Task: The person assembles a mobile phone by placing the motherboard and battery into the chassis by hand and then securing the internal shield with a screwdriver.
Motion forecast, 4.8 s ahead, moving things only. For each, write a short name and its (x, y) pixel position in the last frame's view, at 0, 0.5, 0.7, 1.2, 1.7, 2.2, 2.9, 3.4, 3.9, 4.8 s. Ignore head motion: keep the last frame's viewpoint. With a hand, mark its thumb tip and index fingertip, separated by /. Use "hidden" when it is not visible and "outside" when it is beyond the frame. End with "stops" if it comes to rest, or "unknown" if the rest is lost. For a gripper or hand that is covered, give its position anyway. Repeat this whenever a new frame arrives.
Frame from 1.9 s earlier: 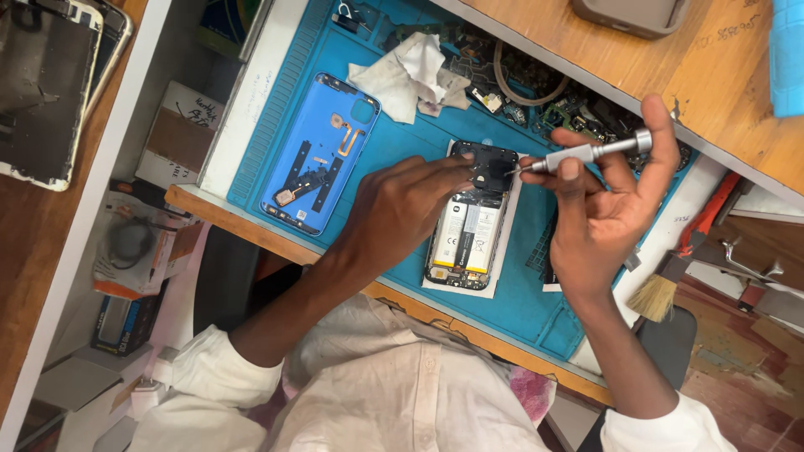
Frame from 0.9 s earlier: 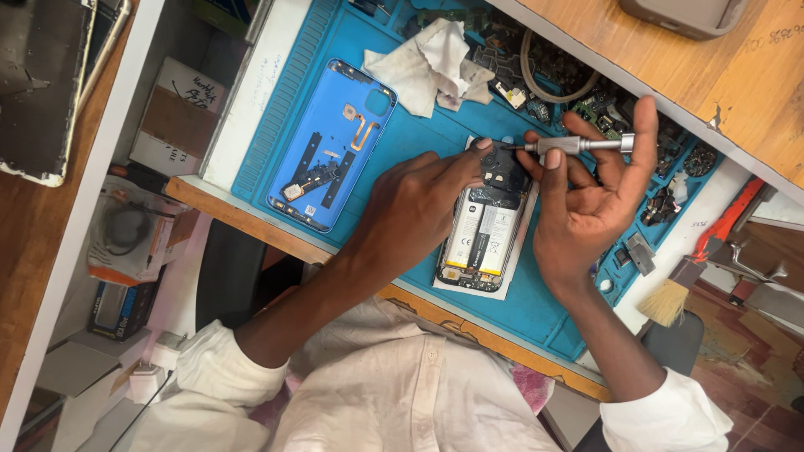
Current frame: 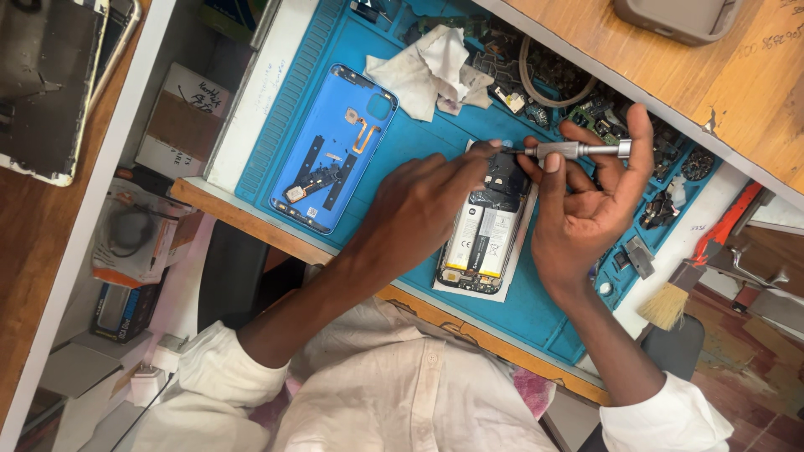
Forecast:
silver precision screwdriver: (567, 149) (569, 149) (568, 148) (522, 144) (512, 147) (524, 145) (566, 144) (547, 156) (561, 155) (546, 165)
left hand: (469, 185)/(488, 149) (463, 187)/(497, 137) (461, 188)/(493, 136) (477, 193)/(483, 182) (470, 199)/(483, 180) (473, 197)/(484, 179) (467, 184)/(476, 168) (460, 183)/(477, 166) (464, 184)/(473, 171) (447, 180)/(470, 166)
right hand: (555, 158)/(640, 118) (559, 155)/(654, 116) (556, 155)/(648, 120) (519, 158)/(546, 104) (516, 154)/(518, 114) (539, 144)/(536, 109) (540, 155)/(641, 109) (525, 168)/(611, 122) (541, 166)/(637, 120) (521, 176)/(593, 128)

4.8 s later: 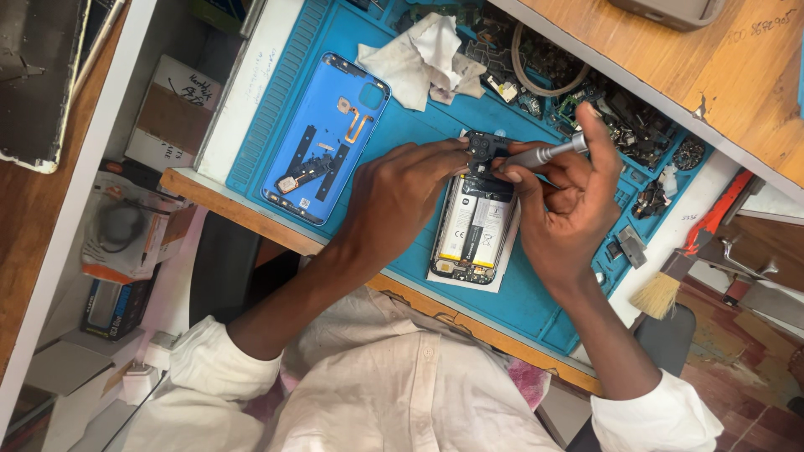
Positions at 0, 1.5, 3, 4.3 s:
silver precision screwdriver: (539, 156) (493, 168) (608, 136) (591, 124)
left hand: (440, 172)/(464, 157) (453, 163)/(444, 166) (468, 189)/(470, 143) (463, 187)/(467, 146)
right hand: (514, 167)/(585, 118) (506, 175)/(506, 146) (581, 143)/(682, 112) (559, 135)/(645, 88)

